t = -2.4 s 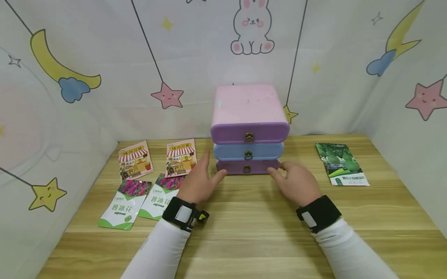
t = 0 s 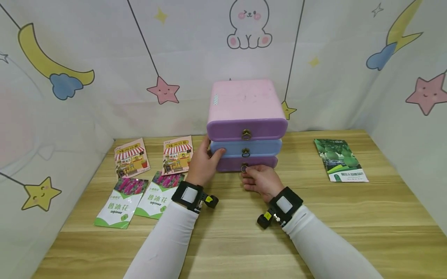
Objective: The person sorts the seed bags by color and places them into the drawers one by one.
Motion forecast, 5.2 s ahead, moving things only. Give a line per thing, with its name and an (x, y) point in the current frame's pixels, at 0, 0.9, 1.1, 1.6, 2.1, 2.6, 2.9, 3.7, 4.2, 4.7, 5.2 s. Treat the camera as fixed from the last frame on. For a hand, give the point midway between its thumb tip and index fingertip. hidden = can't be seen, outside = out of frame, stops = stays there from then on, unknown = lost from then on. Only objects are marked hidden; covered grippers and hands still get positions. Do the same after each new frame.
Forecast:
purple bottom drawer: (246, 164) (246, 164) (246, 164) (247, 164) (247, 165) (247, 166) (247, 166) (247, 169) (247, 170) stops
right hand: (241, 169) (241, 169) (241, 170) (241, 171) (242, 172) (242, 174) (243, 174) (243, 177) (243, 179) (243, 181) (243, 183)

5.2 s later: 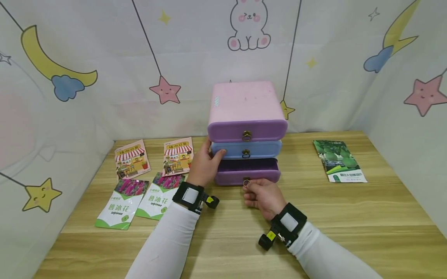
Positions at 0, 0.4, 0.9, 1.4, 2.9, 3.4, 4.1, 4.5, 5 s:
purple bottom drawer: (247, 174) (247, 175) (248, 176) (247, 178) (247, 182) stops
right hand: (243, 183) (244, 185) (244, 187) (245, 190) (244, 198) (244, 200) (244, 201) (245, 200) (246, 196)

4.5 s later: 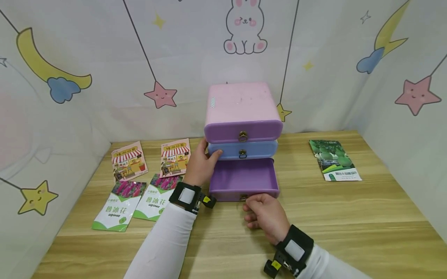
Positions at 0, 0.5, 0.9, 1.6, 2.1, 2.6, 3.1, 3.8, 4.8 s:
right hand: (243, 200) (244, 195) (265, 175) (301, 154) (315, 151) (324, 155) (329, 159) (334, 165) (334, 167)

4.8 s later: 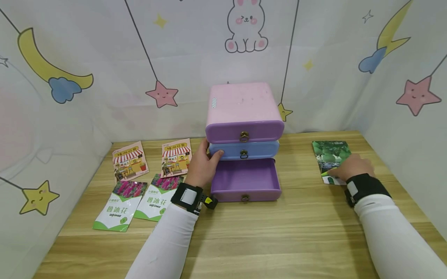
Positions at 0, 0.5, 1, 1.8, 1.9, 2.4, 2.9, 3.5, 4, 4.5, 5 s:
dark green seed bag: (334, 160) (333, 158) (332, 155) (317, 148) (317, 146) (324, 139) (308, 159) (291, 178) (280, 182) (273, 181) (267, 181)
right hand: (337, 167) (340, 166) (341, 153) (327, 151) (326, 151) (317, 149) (298, 161) (286, 175) (277, 176) (275, 174) (273, 173)

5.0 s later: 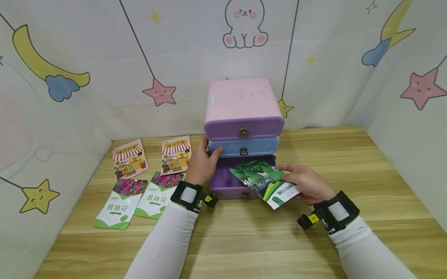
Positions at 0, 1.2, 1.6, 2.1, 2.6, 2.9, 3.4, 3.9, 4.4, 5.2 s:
dark green seed bag: (265, 181) (260, 172) (258, 170) (257, 169) (255, 169) (254, 169) (253, 169) (251, 169) stops
right hand: (273, 170) (271, 165) (270, 164) (267, 161) (265, 161) (265, 161) (264, 163) (263, 165) stops

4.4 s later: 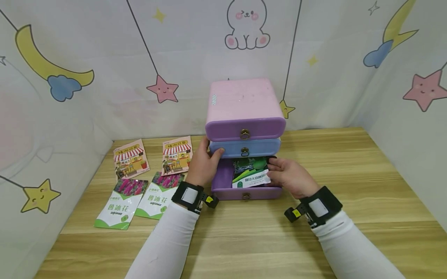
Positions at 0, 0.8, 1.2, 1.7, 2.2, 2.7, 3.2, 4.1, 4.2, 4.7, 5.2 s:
right hand: (264, 165) (262, 166) (261, 165) (246, 176) (230, 198) (230, 202) (235, 202) stops

